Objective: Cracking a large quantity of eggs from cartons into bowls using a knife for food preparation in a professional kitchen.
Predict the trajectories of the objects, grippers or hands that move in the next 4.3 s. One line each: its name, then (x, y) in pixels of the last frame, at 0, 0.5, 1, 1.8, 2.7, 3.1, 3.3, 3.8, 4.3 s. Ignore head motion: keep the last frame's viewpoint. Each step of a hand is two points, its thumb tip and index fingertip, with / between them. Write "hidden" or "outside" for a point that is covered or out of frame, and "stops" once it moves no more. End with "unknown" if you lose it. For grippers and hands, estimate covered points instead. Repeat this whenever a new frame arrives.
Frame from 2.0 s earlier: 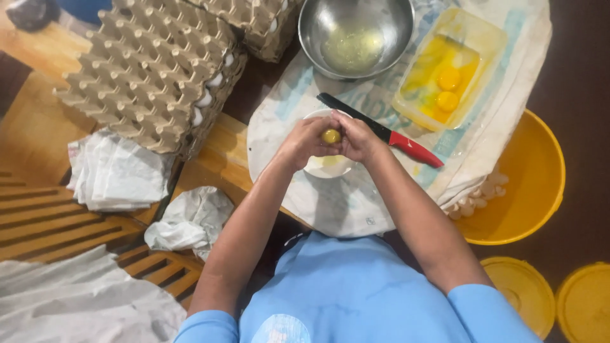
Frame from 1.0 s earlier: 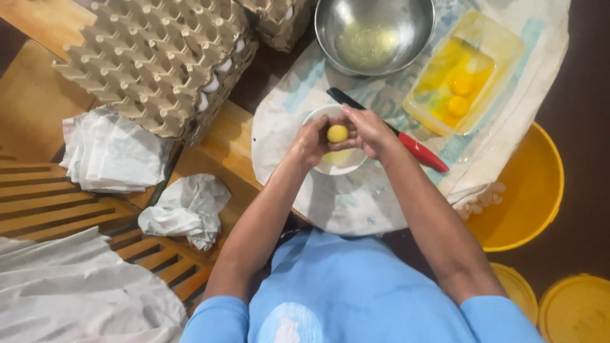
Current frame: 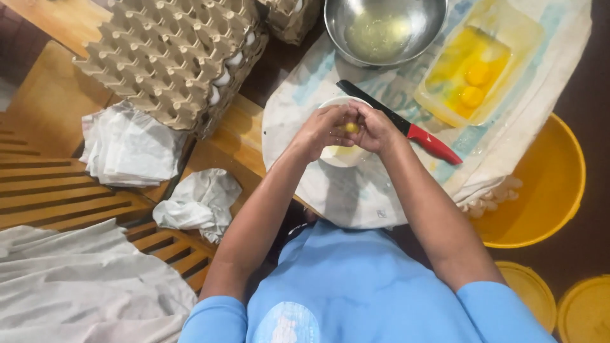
pale yellow egg yolk: (351, 127) (355, 123) (349, 126) (333, 130) (337, 129) (356, 131) (347, 127) (347, 123) (357, 122)
left hand: (349, 105)/(355, 111) (329, 97)/(337, 97) (338, 107)/(348, 111) (330, 101)/(350, 117) (345, 103)/(353, 115) (331, 103)/(334, 107) (333, 106)/(347, 114) (354, 102)/(358, 105) (338, 85)/(351, 91)
right hand: (354, 97)/(345, 109) (354, 102)/(338, 114) (355, 101)/(343, 115) (342, 92)/(346, 125) (354, 108)/(341, 115) (362, 102)/(341, 118) (353, 95)/(345, 113) (360, 93)/(342, 105) (354, 91)/(334, 102)

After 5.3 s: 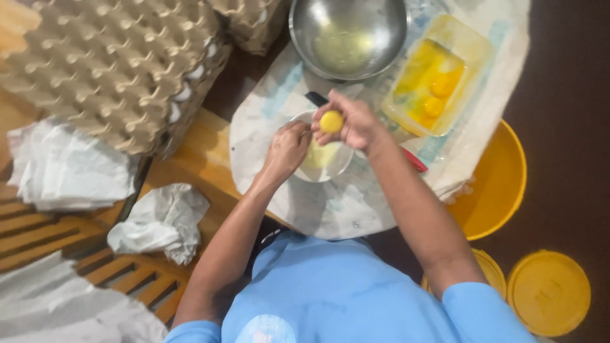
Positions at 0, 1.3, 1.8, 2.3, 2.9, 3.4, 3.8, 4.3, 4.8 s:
pale yellow egg yolk: (331, 122) (424, 87) stops
red-handled knife: (370, 133) (370, 133) (374, 130) (376, 131) (342, 136) (346, 129) (369, 134) stops
white egg shell: hidden hidden hidden hidden (322, 132) (323, 126) (315, 129) (315, 136) (310, 140)
left hand: (312, 131)/(314, 129) (282, 28)/(289, 22) unknown
right hand: (331, 90)/(314, 114) (325, 139)/(315, 133) (388, 148)/(389, 135) (388, 148)/(393, 141) (358, 161)/(365, 157) (358, 156)/(366, 153) (392, 146)/(384, 149) (308, 141)/(309, 125) (309, 142)/(309, 126)

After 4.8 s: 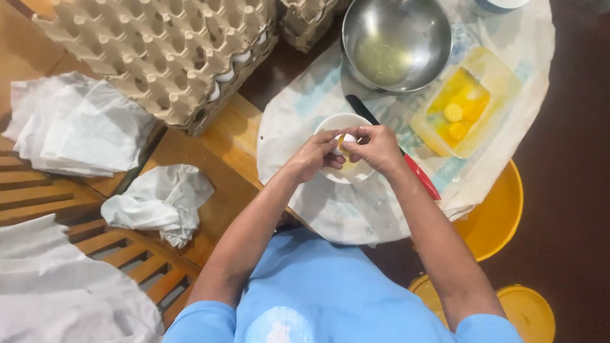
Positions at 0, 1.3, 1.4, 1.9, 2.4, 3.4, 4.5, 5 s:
white egg shell: (342, 145) (350, 143) (352, 143) (346, 132) (339, 134) (348, 128) (335, 124) (556, 197)
small white eggshell piece: (350, 142) (536, 189) hidden hidden hidden hidden hidden hidden
orange egg yolk: hidden (352, 143) (353, 142) (347, 131) (341, 133) (357, 142) (350, 142) (347, 146)
left hand: (339, 140)/(346, 132) (344, 141)/(354, 133) (345, 142)/(355, 134) (338, 129)/(345, 118) (331, 132)/(339, 121) (352, 134)/(350, 112) (336, 133)/(330, 111) (554, 194)/(562, 169)
right hand: (343, 146)/(344, 132) (526, 191)/(544, 171) (526, 172)/(520, 154) (361, 144)/(347, 110) (407, 132)/(397, 83) (361, 155)/(347, 131) (337, 156)/(339, 132) (348, 157)/(341, 136)

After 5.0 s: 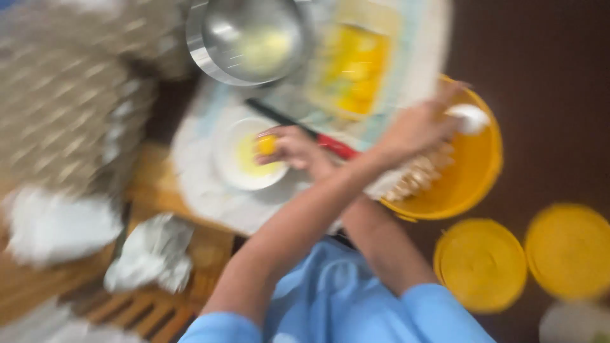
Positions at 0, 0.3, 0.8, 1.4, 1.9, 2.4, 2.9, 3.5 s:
orange egg yolk: (267, 145) (263, 142) (256, 136) (247, 140) (249, 138) (253, 139) (249, 142) (259, 138)
left hand: (461, 117)/(465, 87) (271, 110)/(273, 82) (247, 117)/(261, 118) (237, 121)/(253, 126) (227, 119)/(242, 120) (238, 123)/(255, 124) (246, 122)/(254, 126) (221, 123)/(232, 122)
right hand: (271, 155)/(258, 138) (284, 142)/(272, 130) (272, 133)/(247, 121) (272, 120)/(233, 116) (265, 142)/(246, 127) (264, 140)/(239, 127) (254, 124)/(227, 122) (268, 147)/(245, 130)

